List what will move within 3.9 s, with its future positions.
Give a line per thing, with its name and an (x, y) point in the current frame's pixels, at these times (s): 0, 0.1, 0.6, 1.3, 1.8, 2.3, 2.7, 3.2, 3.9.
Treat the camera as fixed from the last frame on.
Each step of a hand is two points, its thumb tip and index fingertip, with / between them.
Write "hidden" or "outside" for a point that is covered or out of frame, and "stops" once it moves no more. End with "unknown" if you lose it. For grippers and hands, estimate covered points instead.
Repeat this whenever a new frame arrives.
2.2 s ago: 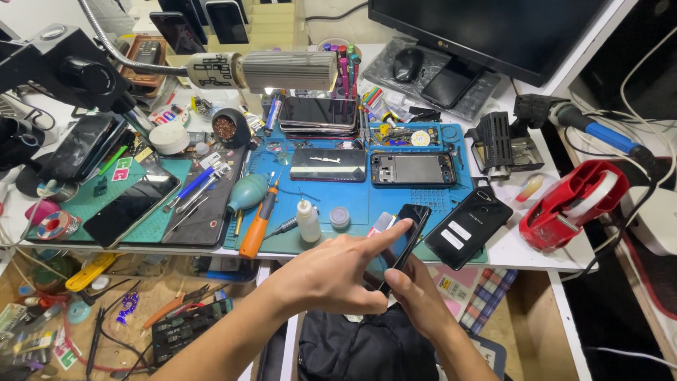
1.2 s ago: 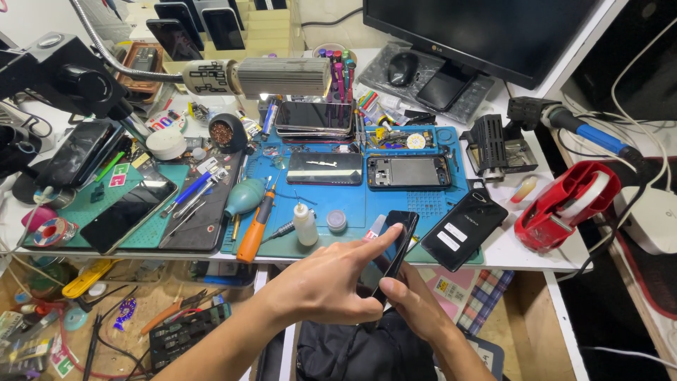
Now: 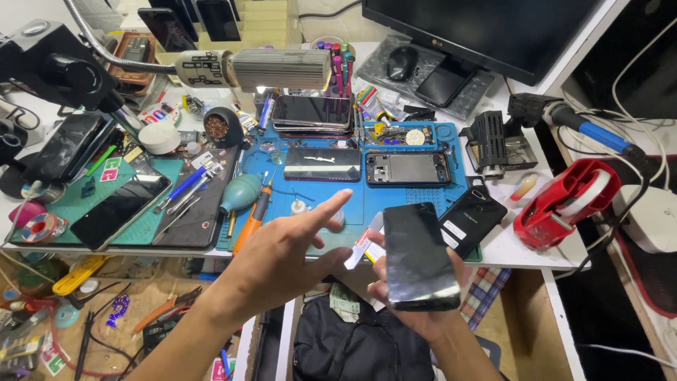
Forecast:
black smartphone with cracked screen: (420, 257) (439, 254) (475, 251) (455, 263) (460, 266) (463, 266) (456, 280) (430, 282) (438, 261)
thin metal pry tool with red and white label: (364, 242) (364, 242) (356, 237) (313, 236) (337, 261) (333, 262) (313, 281) (304, 273) (347, 244)
small white squeeze bottle with needle tip: (299, 210) (299, 210) (299, 210) (299, 210) (299, 210) (299, 210) (299, 210) (299, 210) (296, 224)
left hand: (348, 259)/(349, 194) (338, 252)/(341, 212) (367, 245)/(349, 240) (357, 232)/(361, 247) (387, 258)/(389, 269) (390, 258)/(389, 278) (385, 262)/(370, 287) (369, 254)/(365, 277) (303, 238)/(284, 225)
right hand: (449, 248)/(380, 230) (465, 246)/(384, 229) (457, 262)/(426, 219) (438, 247)/(392, 224) (450, 282)/(439, 304) (453, 308)/(439, 318) (453, 298)/(432, 303) (437, 249)/(403, 248) (456, 255)/(390, 223)

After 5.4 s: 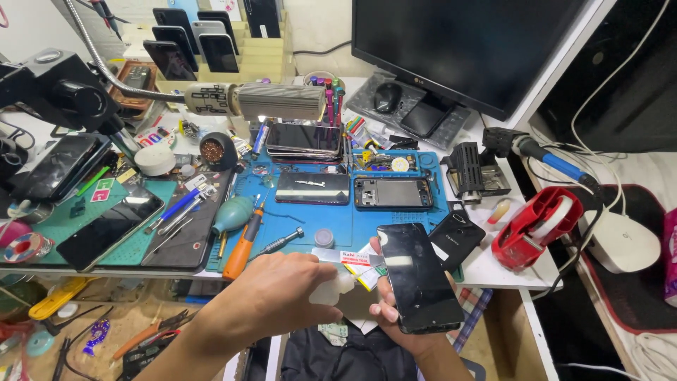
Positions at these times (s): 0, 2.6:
black smartphone with cracked screen: (419, 277) (431, 260)
small white squeeze bottle with needle tip: (331, 288) (298, 236)
left hand: (337, 320)/(322, 292) (363, 234)/(363, 269)
right hand: (443, 272)/(374, 243) (439, 315)/(374, 277)

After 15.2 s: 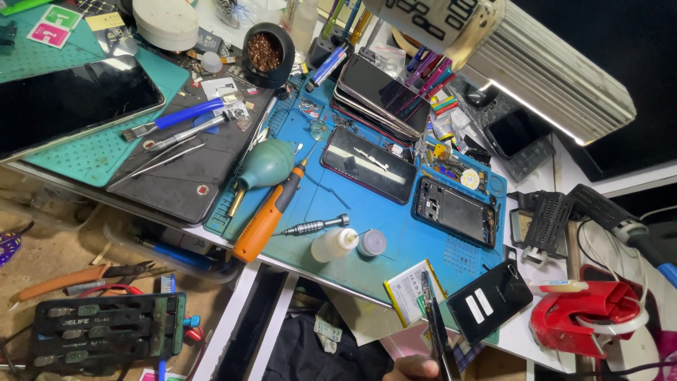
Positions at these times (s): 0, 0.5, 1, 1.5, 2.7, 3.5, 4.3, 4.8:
thin metal pry tool with red and white label: hidden hidden (409, 304) (404, 283) (406, 297) (410, 295) (415, 290) (411, 287)
small white squeeze bottle with needle tip: (333, 246) (333, 246) (333, 246) (328, 243) hidden hidden (372, 246) (361, 269)

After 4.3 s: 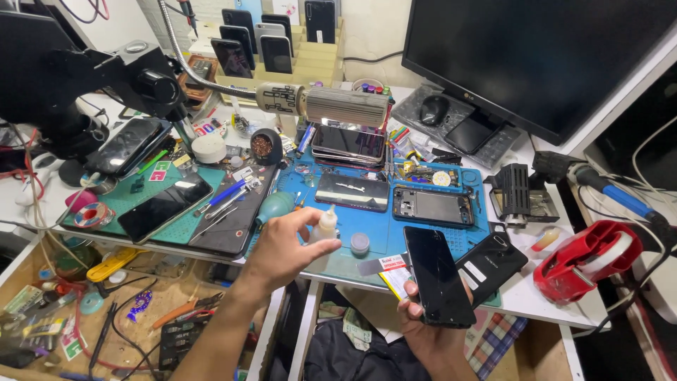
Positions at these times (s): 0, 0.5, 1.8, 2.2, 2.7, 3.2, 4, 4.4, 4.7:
black smartphone with cracked screen: (438, 276) (437, 275) (428, 285) (432, 285) (424, 284) (429, 287) (422, 287) (455, 278) (456, 280)
thin metal pry tool with red and white label: (388, 264) (389, 264) (375, 278) (376, 284) (372, 279) (365, 278) (368, 268) (375, 261) (379, 257)
small white squeeze bottle with needle tip: (325, 229) (327, 247) stops
left hand: (340, 246)/(327, 232) (323, 259)/(307, 243) (383, 258)/(394, 286) (384, 259)/(399, 285) (381, 256)/(391, 284) (376, 264)/(379, 288) (381, 255)/(381, 284) (352, 263)/(341, 281) (380, 272)/(359, 272)
right hand: (458, 280)/(420, 278) (456, 279)/(416, 287) (449, 289)/(405, 278) (453, 292)/(406, 288) (445, 287)/(401, 279) (452, 289)/(410, 296) (443, 288)/(400, 276) (477, 282)/(436, 276) (477, 284)/(449, 290)

